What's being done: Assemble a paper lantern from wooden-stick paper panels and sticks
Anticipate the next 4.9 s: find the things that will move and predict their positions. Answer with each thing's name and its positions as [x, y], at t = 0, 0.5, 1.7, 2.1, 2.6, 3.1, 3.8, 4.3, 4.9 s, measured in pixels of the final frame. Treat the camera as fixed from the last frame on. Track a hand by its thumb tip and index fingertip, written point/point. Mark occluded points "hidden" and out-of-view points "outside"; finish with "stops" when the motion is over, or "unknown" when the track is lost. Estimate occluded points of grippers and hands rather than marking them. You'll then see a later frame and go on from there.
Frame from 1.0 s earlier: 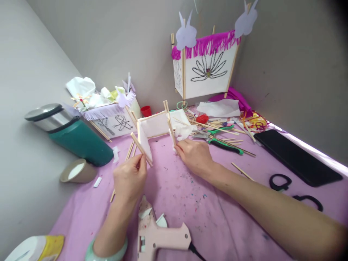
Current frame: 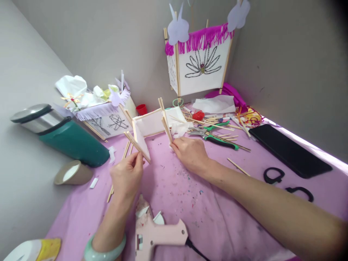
short wooden stick: [138, 147] [139, 147] [139, 148] [138, 147] [139, 149] [133, 152] [156, 160] [155, 158] [174, 172]
short wooden stick: [167, 133] [167, 132] [170, 134] [169, 135] [174, 135] [167, 145] [159, 159] [157, 159] [182, 167]
left hand: [141, 154]/[145, 156] [142, 156]/[145, 159] [141, 157]/[143, 162] [141, 157]/[143, 163] [141, 157]/[143, 157] [139, 158]/[141, 165] [156, 170]/[161, 167] [151, 170]/[154, 166] [122, 154]/[126, 157]
right hand: [173, 145]/[175, 146] [173, 145]/[175, 146] [174, 144]/[177, 147] [173, 144]/[176, 148] [173, 145]/[175, 149] [166, 158]/[167, 158] [158, 172]/[159, 175] [158, 174]/[162, 177] [189, 151]/[194, 155]

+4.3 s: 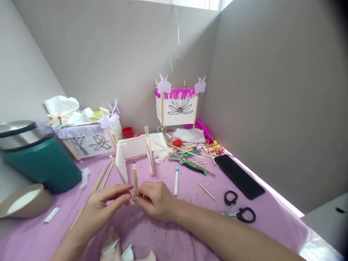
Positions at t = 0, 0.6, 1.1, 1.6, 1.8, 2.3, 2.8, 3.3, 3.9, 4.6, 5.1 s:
short wooden stick: [135, 181] [151, 196] [151, 196] [151, 196] [151, 196] [151, 196] [151, 196] [151, 196] [151, 196] [153, 188] [144, 193]
short wooden stick: [136, 183] [159, 191] [159, 191] [159, 191] [159, 191] [159, 191] [159, 191] [159, 191] [159, 191] [155, 188] [143, 193]
long wooden stick: hidden [188, 150] [190, 152] [117, 193] [97, 193] [101, 184] [98, 187] [96, 191] [81, 186] [51, 186] [64, 191]
long wooden stick: hidden hidden hidden hidden [162, 146] [162, 141] [172, 132] [176, 144] [137, 154] [85, 150] [112, 139]
left hand: [129, 194]/[132, 190] [102, 177]/[104, 180] [106, 180]/[108, 181] [121, 192]/[129, 190] [101, 180]/[106, 191] [102, 176]/[111, 180] [100, 176]/[111, 177] [104, 179]/[115, 184] [107, 185]/[115, 184] [84, 176]/[91, 175] [95, 181]/[105, 180]
right hand: [135, 198]/[139, 202] [166, 175]/[171, 179] [198, 156]/[198, 162] [148, 212]/[146, 214] [165, 164]/[166, 168] [156, 143]/[158, 140] [177, 114]/[179, 117] [181, 123]/[184, 129] [135, 161]/[137, 165] [164, 194]/[160, 188] [121, 178]/[122, 175]

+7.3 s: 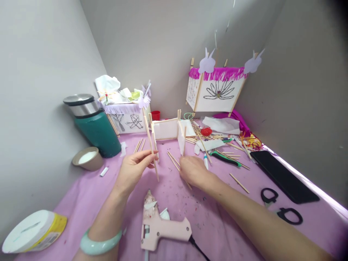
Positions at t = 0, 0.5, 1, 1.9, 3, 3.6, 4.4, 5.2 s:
short wooden stick: [178, 170] [173, 154] [159, 163] [159, 164] [165, 159] [180, 173] stops
short wooden stick: [180, 169] [180, 169] [180, 169] [180, 169] hidden [180, 160] [159, 157] [187, 169]
long wooden stick: [152, 149] [153, 149] [155, 147] [156, 148] [154, 146] [159, 152] [158, 145] [132, 137]
left hand: [156, 155]/[157, 152] [157, 156]/[158, 152] [159, 157]/[160, 154] [154, 149]/[159, 145] [156, 153]/[159, 150] [162, 160]/[164, 162] [162, 161]/[166, 161] [138, 145]/[140, 146]
right hand: [186, 170]/[183, 168] [173, 165]/[171, 165] [163, 171]/[163, 178] [161, 170]/[161, 180] [166, 167]/[165, 175] [187, 169]/[191, 171] [167, 174]/[164, 178] unknown

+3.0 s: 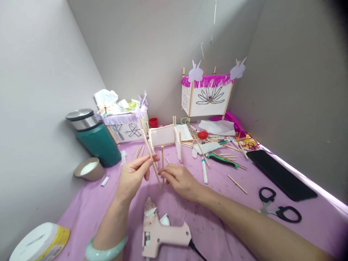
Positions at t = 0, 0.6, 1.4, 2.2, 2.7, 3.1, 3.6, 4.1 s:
short wooden stick: [163, 165] [178, 178] stops
short wooden stick: hidden [179, 165] [157, 163] [186, 174] stops
long wooden stick: [151, 154] [156, 159] [154, 152] [130, 146] [136, 141] [141, 133] [146, 138] [162, 125]
left hand: [153, 160]/[156, 156] [159, 166]/[161, 168] [159, 167]/[162, 167] [136, 154]/[138, 154] [140, 143]/[142, 143] [144, 134]/[146, 134] [148, 138]/[150, 137] [152, 138]/[157, 135]
right hand: [163, 172]/[163, 181] [185, 173]/[189, 175] [164, 180]/[162, 184] unknown

